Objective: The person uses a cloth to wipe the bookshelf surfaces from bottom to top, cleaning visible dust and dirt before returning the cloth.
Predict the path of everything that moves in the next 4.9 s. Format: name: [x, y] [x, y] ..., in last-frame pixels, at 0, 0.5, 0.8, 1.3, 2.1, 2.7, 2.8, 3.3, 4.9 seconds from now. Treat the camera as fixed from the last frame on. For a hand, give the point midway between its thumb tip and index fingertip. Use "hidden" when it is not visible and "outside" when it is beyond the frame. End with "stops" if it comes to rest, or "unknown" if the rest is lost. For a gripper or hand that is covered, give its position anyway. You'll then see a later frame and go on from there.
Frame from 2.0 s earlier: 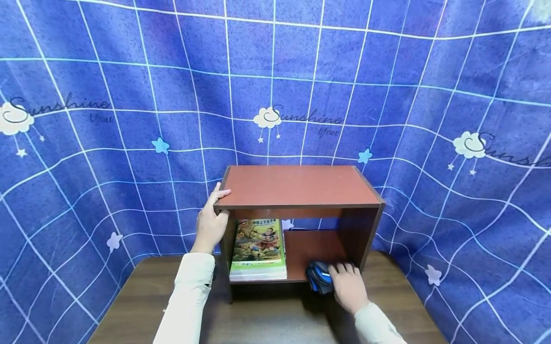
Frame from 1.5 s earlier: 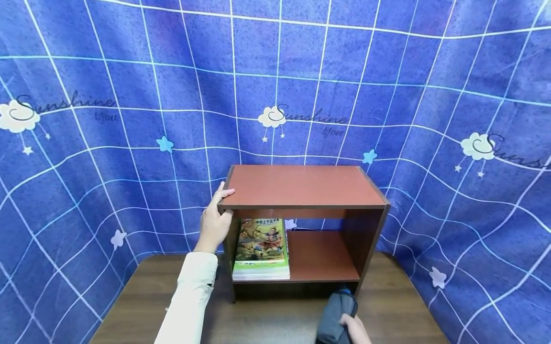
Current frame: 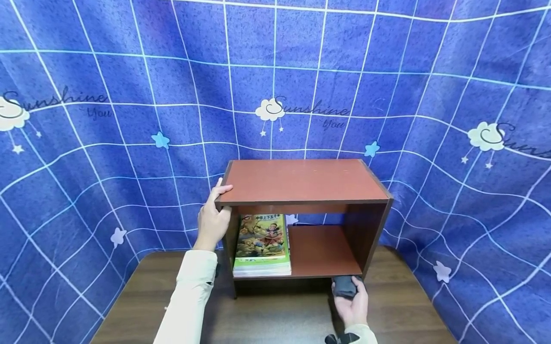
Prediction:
gray and blue cloth: [344, 287] [344, 284] [342, 284] [339, 285] [298, 287] [263, 289] [257, 289] [244, 291] [237, 226]
right hand: [347, 272] [344, 266] [342, 267] [338, 267] [295, 274] [258, 276] [252, 277] [238, 282] [232, 234]

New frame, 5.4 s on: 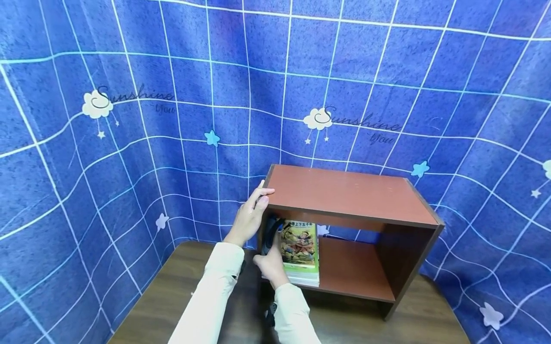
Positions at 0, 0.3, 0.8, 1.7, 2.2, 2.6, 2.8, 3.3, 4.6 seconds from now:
gray and blue cloth: [272, 232] [272, 232] [271, 230] [264, 217] [264, 215] [271, 227] [272, 235] [271, 225] [280, 219]
right hand: [262, 242] [263, 242] [264, 241] [254, 218] [254, 215] [263, 236] [262, 243] [263, 233] [283, 206]

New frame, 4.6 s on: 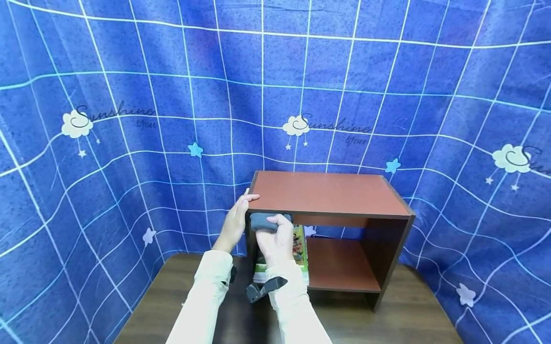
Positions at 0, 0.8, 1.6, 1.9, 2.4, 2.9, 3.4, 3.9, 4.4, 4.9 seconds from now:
gray and blue cloth: [265, 222] [304, 224] [384, 227] [388, 229] [330, 232] [260, 223] [264, 222] [283, 222] [323, 224] [376, 226]
right hand: [267, 210] [304, 215] [378, 212] [383, 215] [325, 225] [258, 209] [262, 208] [281, 210] [319, 212] [372, 212]

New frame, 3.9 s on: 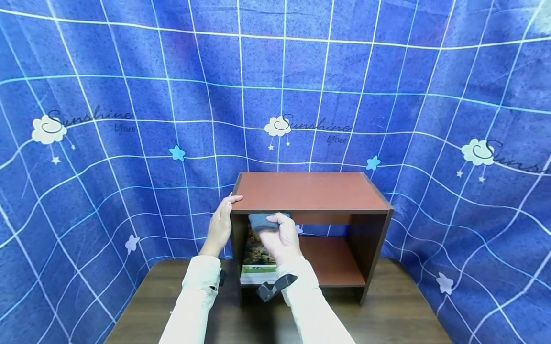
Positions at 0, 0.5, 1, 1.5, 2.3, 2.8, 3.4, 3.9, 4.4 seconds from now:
gray and blue cloth: [263, 222] [303, 222] [353, 221] [362, 225] [326, 252] [313, 260] [324, 266] stops
left hand: [230, 199] [230, 199] [230, 199] [230, 199] [230, 197] [231, 197] [230, 197] [227, 193] [318, 253]
right hand: [264, 210] [302, 210] [352, 209] [358, 215] [317, 263] [309, 263] [377, 196] stops

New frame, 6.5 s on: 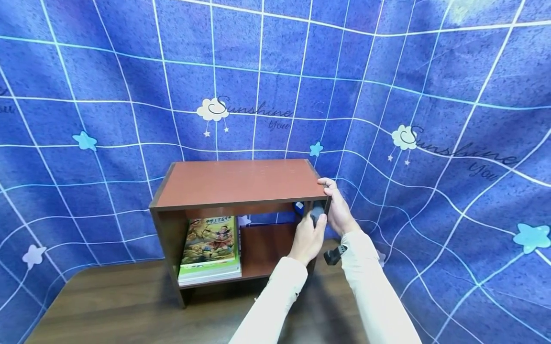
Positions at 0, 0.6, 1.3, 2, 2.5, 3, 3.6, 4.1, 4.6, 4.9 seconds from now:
gray and blue cloth: [313, 211] [304, 236] [301, 239] [319, 210] [318, 210] [307, 218] [299, 241] [301, 247] [291, 254] [251, 166]
left hand: [316, 212] [306, 241] [301, 241] [320, 206] [320, 208] [310, 222] [304, 249] [304, 259] [274, 247] [233, 183]

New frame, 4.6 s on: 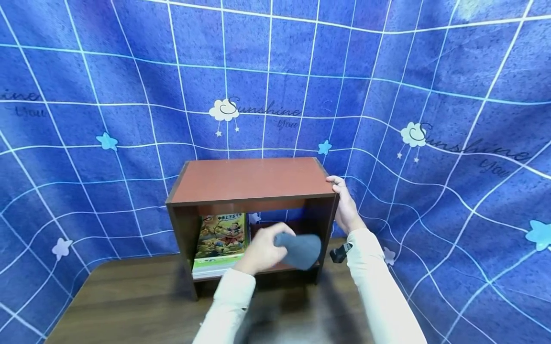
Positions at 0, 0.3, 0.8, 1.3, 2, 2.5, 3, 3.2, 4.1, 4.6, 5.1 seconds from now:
gray and blue cloth: [299, 249] [260, 164] [254, 177] [245, 181] [245, 181] [245, 181] [225, 183] [219, 177] [202, 162] [189, 166] [184, 175]
left hand: [283, 242] [243, 179] [246, 190] [175, 195] [180, 223] [178, 221] stops
right hand: [323, 183] [324, 183] [324, 184] [324, 185] [323, 185] [271, 188] [214, 191] [212, 179] [199, 164] [185, 168] [176, 177]

